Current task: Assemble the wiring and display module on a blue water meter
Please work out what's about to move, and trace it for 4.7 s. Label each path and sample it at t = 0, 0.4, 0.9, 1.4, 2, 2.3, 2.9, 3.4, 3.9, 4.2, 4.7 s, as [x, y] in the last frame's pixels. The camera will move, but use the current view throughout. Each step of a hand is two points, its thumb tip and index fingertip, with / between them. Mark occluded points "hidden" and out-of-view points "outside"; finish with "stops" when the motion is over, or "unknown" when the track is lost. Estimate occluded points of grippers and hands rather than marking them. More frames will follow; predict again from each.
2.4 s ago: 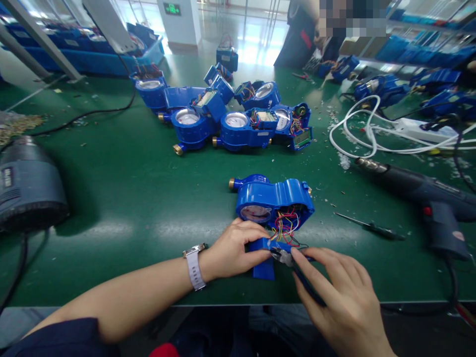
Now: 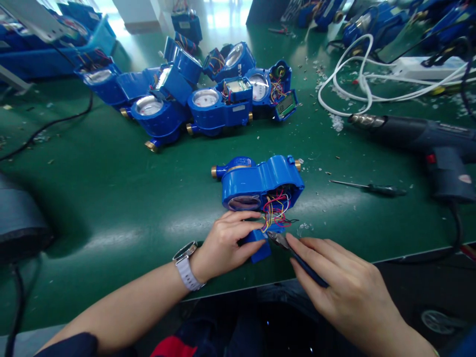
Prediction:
blue-handled cutting pliers: [295, 254] [302, 256] [296, 254] [300, 255] [311, 246] [303, 251] [298, 249] [299, 248] [296, 246] [298, 249] [305, 244]
right hand: [299, 258]/[284, 240] [306, 258]/[293, 236] [309, 259]/[292, 238] [304, 253]/[289, 237] [308, 253]/[293, 240] [305, 252]/[292, 233] [311, 252]/[292, 232] [314, 249]/[295, 231] [313, 251]/[290, 231] [311, 247]/[290, 232] [312, 244]/[293, 227]

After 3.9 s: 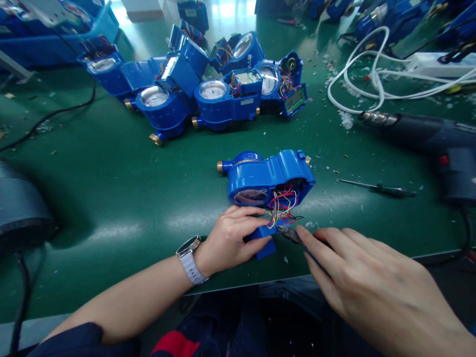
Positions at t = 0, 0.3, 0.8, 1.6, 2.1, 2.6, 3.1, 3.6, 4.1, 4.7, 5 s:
blue-handled cutting pliers: [303, 244] [305, 247] [313, 243] [305, 246] [332, 232] [334, 208] [341, 207] [341, 207] [341, 207] [334, 201] [348, 205]
left hand: [270, 236]/[273, 225] [270, 236]/[272, 224] [269, 234]/[272, 223] [270, 235]/[273, 224] [269, 235]/[269, 222] [268, 229]/[259, 225] [264, 226]/[256, 226] [267, 223]/[268, 216] [264, 229]/[256, 216] [255, 232]/[268, 222] [265, 223]/[263, 233]
right hand: [321, 249]/[297, 229] [319, 246]/[297, 230] [321, 243]/[301, 225] [315, 243]/[295, 228] [327, 238]/[311, 219] [334, 209]/[335, 197] [293, 250]/[293, 243] [278, 235]/[277, 233] [283, 236]/[280, 229] [333, 213]/[342, 187] [347, 213]/[346, 194]

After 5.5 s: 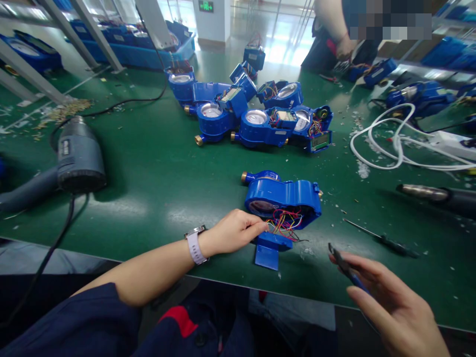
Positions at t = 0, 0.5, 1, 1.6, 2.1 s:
blue-handled cutting pliers: [348, 272] [299, 260] [293, 259] [312, 267] [368, 247]
left hand: [268, 226]/[256, 242] [268, 224]/[261, 235] [269, 231]/[258, 241] [272, 249]/[271, 239] [267, 240]/[266, 226]
right hand: [345, 280]/[339, 259] [297, 268]/[297, 248] [291, 265]/[291, 247] [315, 279]/[312, 254] [359, 252]/[365, 240]

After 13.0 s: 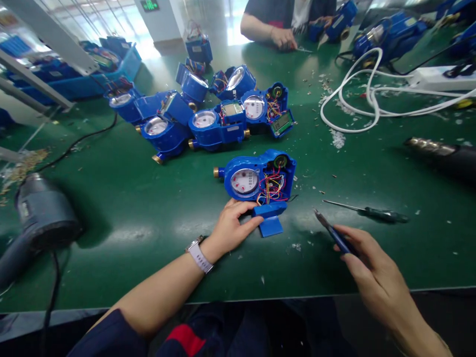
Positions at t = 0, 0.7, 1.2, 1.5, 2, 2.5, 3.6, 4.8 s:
blue water meter with wired display module: [259, 182] [257, 192] [256, 192] [257, 192] stops
blue-handled cutting pliers: [336, 236] [298, 242] [295, 247] [292, 247] [302, 246] [297, 244] [300, 278] [299, 246]
left hand: [261, 218]/[261, 209] [263, 232]/[266, 223] [265, 233]/[271, 226] [266, 232]/[272, 225] [267, 233]/[273, 223] [266, 232]/[269, 220] [267, 234]/[268, 224] [269, 237]/[271, 227]
right hand: [342, 249]/[332, 228] [305, 258]/[307, 236] [298, 261]/[304, 237] [296, 261]/[302, 242] [312, 259]/[305, 236] [302, 254]/[302, 234] [303, 267]/[298, 259] [299, 250]/[300, 233]

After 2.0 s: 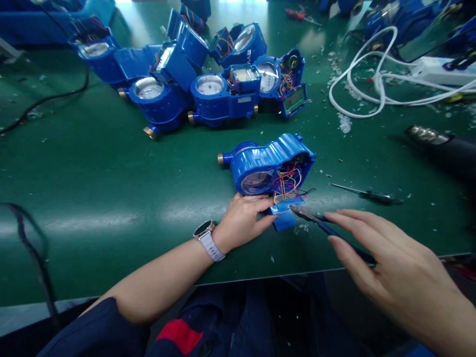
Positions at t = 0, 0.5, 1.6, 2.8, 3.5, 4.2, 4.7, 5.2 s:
blue-handled cutting pliers: [326, 225] [318, 224] [324, 255] [319, 225] [314, 230] [312, 235] [311, 230] [305, 232]
left hand: [277, 214]/[283, 205] [276, 214]/[279, 202] [277, 216]/[277, 206] [279, 219]/[280, 209] [279, 218]/[280, 208] [277, 219]/[276, 209] [281, 223]/[279, 210] [277, 206]/[267, 221]
right hand: [335, 237]/[325, 216] [324, 233]/[319, 214] [327, 245]/[315, 238] [318, 229]/[316, 213] [314, 233]/[309, 219] [311, 235]/[305, 220] [312, 233]/[306, 216] [304, 236]/[302, 219]

